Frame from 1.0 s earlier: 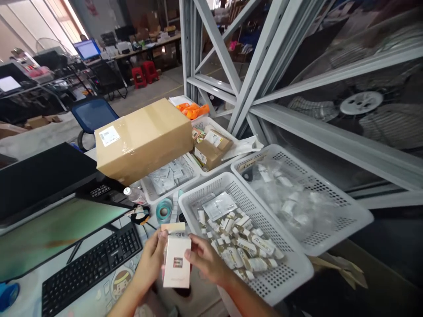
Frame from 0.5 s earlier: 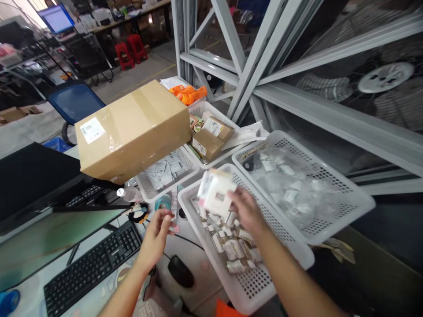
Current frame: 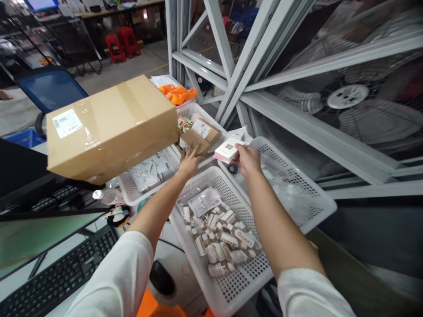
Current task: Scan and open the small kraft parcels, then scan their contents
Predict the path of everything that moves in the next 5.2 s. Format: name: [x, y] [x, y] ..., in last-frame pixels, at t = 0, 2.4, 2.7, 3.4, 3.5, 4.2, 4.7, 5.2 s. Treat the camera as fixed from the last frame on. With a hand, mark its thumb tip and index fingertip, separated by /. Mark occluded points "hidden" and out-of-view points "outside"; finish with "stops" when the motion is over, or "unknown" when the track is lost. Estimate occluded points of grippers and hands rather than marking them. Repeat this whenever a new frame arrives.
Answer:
left hand: [198, 161]/[204, 155] outside outside outside outside outside outside outside

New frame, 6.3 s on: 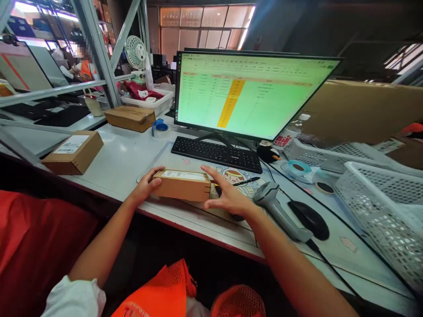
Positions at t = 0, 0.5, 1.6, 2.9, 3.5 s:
small kraft parcel with white label: [183, 185] [195, 185] [192, 189] [212, 229] [180, 197]
left hand: [162, 178]/[165, 169] [196, 193]/[181, 195] [185, 197]/[182, 202] [132, 184]/[126, 195] [155, 205]/[145, 219]
right hand: [201, 203]/[200, 167] [204, 201]/[201, 181] [202, 206]/[196, 187] [237, 253]/[234, 220] [186, 224]/[184, 198]

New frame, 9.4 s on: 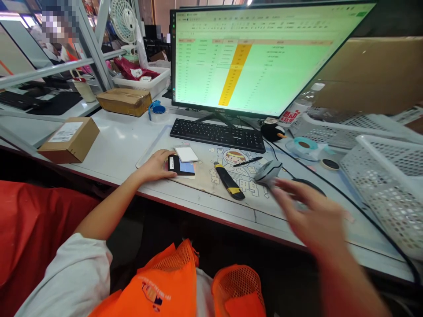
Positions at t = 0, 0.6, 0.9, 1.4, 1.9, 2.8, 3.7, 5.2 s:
gray barcode scanner: [272, 176] [272, 176] [272, 176] [272, 176] [272, 176] [272, 176] [272, 172] [249, 194]
black and blue flat box: [181, 166] [171, 176] [170, 173] [181, 174] [184, 175] [188, 183] [193, 183] [196, 180]
gray and white flat box: [186, 154] [181, 162] [198, 144] [210, 175] [207, 171] [196, 166] [201, 157] [196, 153]
left hand: [176, 174]/[177, 154] [164, 186]/[164, 165] [163, 185]/[162, 164] [175, 186]/[178, 163] [174, 183]/[186, 158] [193, 164]/[189, 160] [196, 161]/[189, 164] [191, 156]/[190, 157]
right hand: [271, 190]/[269, 182] [185, 174]/[183, 163] [211, 141]/[207, 142] [209, 157]/[206, 157] [205, 154]/[202, 155] [230, 153]/[230, 145] [262, 186]/[263, 184] [252, 208]/[249, 204]

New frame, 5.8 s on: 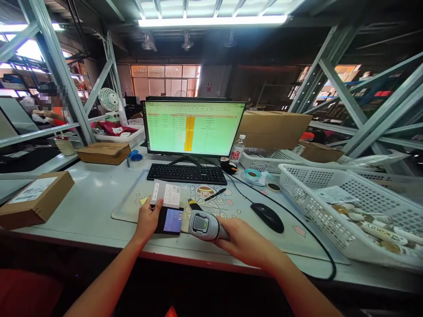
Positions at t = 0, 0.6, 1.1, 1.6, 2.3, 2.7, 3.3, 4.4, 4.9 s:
gray barcode scanner: [208, 227] [233, 209] [243, 218] stops
black and blue flat box: [169, 220] [160, 221] [159, 225] [160, 225] [158, 226] [158, 227] [159, 226] [162, 217] [161, 217]
gray and white flat box: [166, 194] [157, 196] [157, 200] [157, 201] [156, 202] [156, 202] [156, 201] [158, 195] [158, 197]
left hand: [162, 197]/[163, 198] [153, 197]/[152, 196] [155, 200]/[153, 201] [156, 200]/[153, 202] [154, 201]/[148, 203] [155, 202]/[147, 204] [156, 202]/[148, 203] [148, 200]/[153, 200] [145, 200]/[151, 200]
right hand: [214, 240]/[211, 235] [234, 215]/[239, 205] [258, 208]/[258, 197] [261, 213]/[257, 206] stops

